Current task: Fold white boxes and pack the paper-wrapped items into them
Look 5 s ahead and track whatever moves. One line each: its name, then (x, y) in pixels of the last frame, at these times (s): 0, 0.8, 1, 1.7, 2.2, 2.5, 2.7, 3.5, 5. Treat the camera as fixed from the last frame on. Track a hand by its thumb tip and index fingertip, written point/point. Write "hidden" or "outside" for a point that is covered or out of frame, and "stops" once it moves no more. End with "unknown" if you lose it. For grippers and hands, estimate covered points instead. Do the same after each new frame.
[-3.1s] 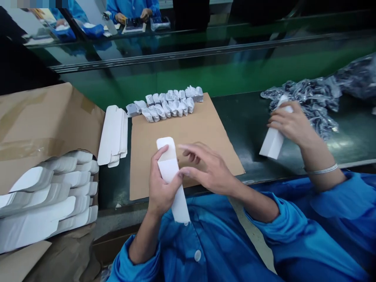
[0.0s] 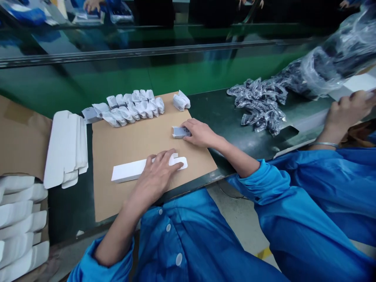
white folding box: (147, 168) (143, 175) (138, 177) (133, 187) (135, 191) (133, 190) (133, 187) (137, 205) (151, 168)
paper-wrapped gray item: (180, 132) (173, 164) (171, 166) (169, 171) (173, 178) (170, 178) (168, 176) (175, 198) hidden
left hand: (171, 169)/(182, 165) (164, 175)/(172, 177) (162, 175)/(169, 176) (159, 182)/(171, 177) (160, 191)/(170, 190) (161, 189)/(168, 179) (157, 185)/(154, 170) (169, 207)/(158, 192) (147, 189)/(138, 172)
right hand: (187, 138)/(182, 130) (180, 169)/(172, 164) (177, 168)/(170, 162) (173, 173)/(165, 165) (180, 186)/(170, 179) (179, 182)/(169, 177) (174, 180)/(165, 173) (179, 202)/(176, 199) (169, 157)/(169, 155)

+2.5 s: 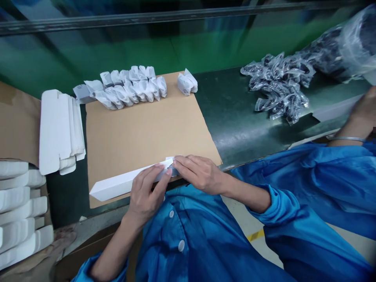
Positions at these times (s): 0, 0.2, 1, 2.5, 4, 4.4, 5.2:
white folding box: (132, 182) (131, 179) (137, 198) (152, 157) (227, 125) (227, 125) hidden
white folding box: hidden hidden hidden hidden (162, 170) (159, 137) (152, 187)
paper-wrapped gray item: (173, 168) (171, 166) (179, 191) hidden hidden hidden hidden
left hand: (163, 178)/(171, 169) (159, 175)/(155, 159) (172, 198)/(160, 183) (148, 178)/(139, 161) (128, 176)/(129, 169) (88, 202)/(63, 167) (161, 172)/(151, 159)
right hand: (182, 173)/(172, 167) (177, 171)/(167, 162) (183, 195)/(180, 192) (172, 145)/(172, 143) (165, 180)/(150, 158) (171, 153)/(165, 136) (157, 125)/(160, 138)

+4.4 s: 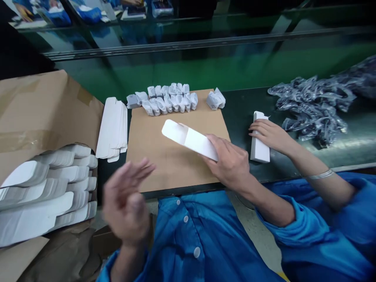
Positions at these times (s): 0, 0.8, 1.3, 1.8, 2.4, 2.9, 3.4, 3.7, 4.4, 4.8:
white folding box: (197, 142) (186, 184) (189, 184) (191, 187) (181, 166) (178, 166) (167, 161) (168, 161) (172, 161) (172, 161)
paper-wrapped gray item: (219, 98) (219, 98) (219, 98) (219, 98) (213, 99) (212, 123) (212, 142) (224, 114) (217, 110) (220, 108)
paper-wrapped gray item: (213, 100) (213, 100) (213, 100) (213, 100) (208, 99) (208, 113) (204, 130) (224, 128) (210, 120) (200, 128)
left hand: (151, 181)/(137, 153) (192, 173)/(184, 160) (195, 174)/(173, 144) (196, 174)/(184, 149) (174, 158)/(174, 144) (185, 175)/(189, 162) (181, 165)/(176, 151) (181, 166)/(180, 148) (202, 146)/(189, 110) (209, 136)/(201, 134)
right hand: (202, 157)/(200, 141) (200, 132)/(198, 143) (189, 164)/(185, 163) (191, 174)/(183, 168) (212, 104)/(209, 100) (213, 119)/(211, 118) (216, 148)/(210, 141) (227, 119)/(224, 118) (222, 112)/(215, 117) (228, 111)/(218, 117)

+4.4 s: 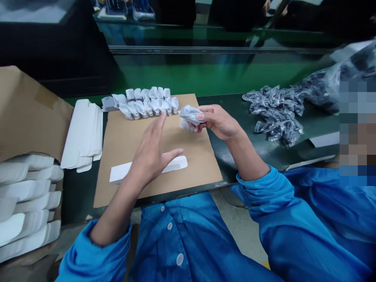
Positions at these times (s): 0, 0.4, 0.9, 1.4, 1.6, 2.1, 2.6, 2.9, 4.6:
white folding box: (147, 168) (147, 168) (147, 168) (148, 170) (144, 172) (139, 176) (135, 182) (134, 186) (141, 204)
paper-wrapped gray item: (192, 114) (193, 113) (200, 126) (187, 165) (179, 162) (175, 162) (173, 167) (173, 171) (185, 188)
paper-wrapped gray item: (187, 125) (178, 132) (164, 131) stops
left hand: (180, 150)/(165, 114) (187, 139)/(180, 138) (166, 142)/(158, 120) (163, 173)/(176, 175) (160, 175)/(173, 177) (156, 179)/(172, 177) (159, 182)/(172, 178) (163, 189)/(175, 185) (170, 210)/(181, 218)
right hand: (195, 117)/(191, 121) (199, 116)/(192, 121) (201, 133)/(200, 124) (189, 169)/(181, 162) (185, 165)/(176, 157) (180, 165)/(171, 150) (177, 168)/(173, 156) (180, 170)/(174, 160) (198, 192)/(184, 186)

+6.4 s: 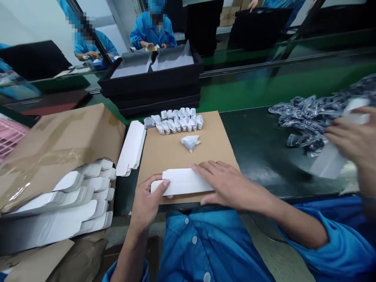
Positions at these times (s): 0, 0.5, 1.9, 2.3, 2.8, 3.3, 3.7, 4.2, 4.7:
white folding box: (191, 181) (202, 182) (193, 193) (190, 195) (189, 194) (182, 174) (175, 176) (171, 178) (169, 188)
paper-wrapped gray item: (190, 143) (190, 143) (190, 143) (190, 143) (190, 143) (188, 139) (221, 163) (197, 176) (195, 174)
left hand: (167, 178)/(168, 179) (174, 181)/(177, 179) (196, 185)/(184, 165) (194, 185)/(182, 159) (196, 188)/(185, 161) (173, 167)/(163, 147) (190, 178)/(198, 166) (186, 184)/(199, 187) (189, 186)/(203, 182)
right hand: (201, 194)/(192, 168) (207, 187)/(194, 175) (187, 170)/(188, 168) (189, 172)/(187, 172) (190, 181)/(182, 177) (186, 142)/(184, 139) (225, 171)/(221, 161) (203, 179)/(195, 171) (198, 176)/(195, 163)

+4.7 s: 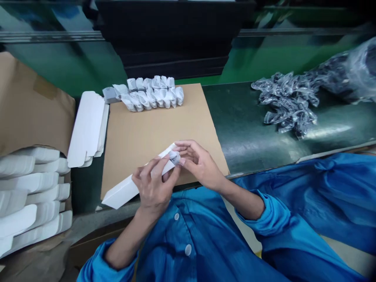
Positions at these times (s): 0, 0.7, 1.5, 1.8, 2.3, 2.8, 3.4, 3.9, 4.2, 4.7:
white folding box: (140, 180) (202, 139) (237, 135) (237, 135) hidden hidden hidden hidden hidden hidden
white folding box: hidden (71, 128) (156, 170) (170, 172) (174, 167) (152, 174) (160, 186) (166, 188) (165, 190) (163, 160)
left hand: (168, 171)/(184, 165) (137, 143)/(126, 124) (132, 181)/(73, 160) (140, 173)/(146, 164) (139, 167)/(142, 166) (162, 160)/(133, 145) (169, 172)/(159, 156) (176, 170)/(150, 147) (174, 171)/(156, 144) (138, 139)/(138, 133)
right hand: (178, 160)/(174, 145) (214, 122)/(211, 107) (168, 167)/(165, 167) (175, 180)/(166, 152) (179, 169)/(169, 158) (164, 189)/(157, 157) (171, 163)/(163, 158) (158, 161)/(163, 156) (164, 169)/(159, 165) (177, 103)/(179, 86)

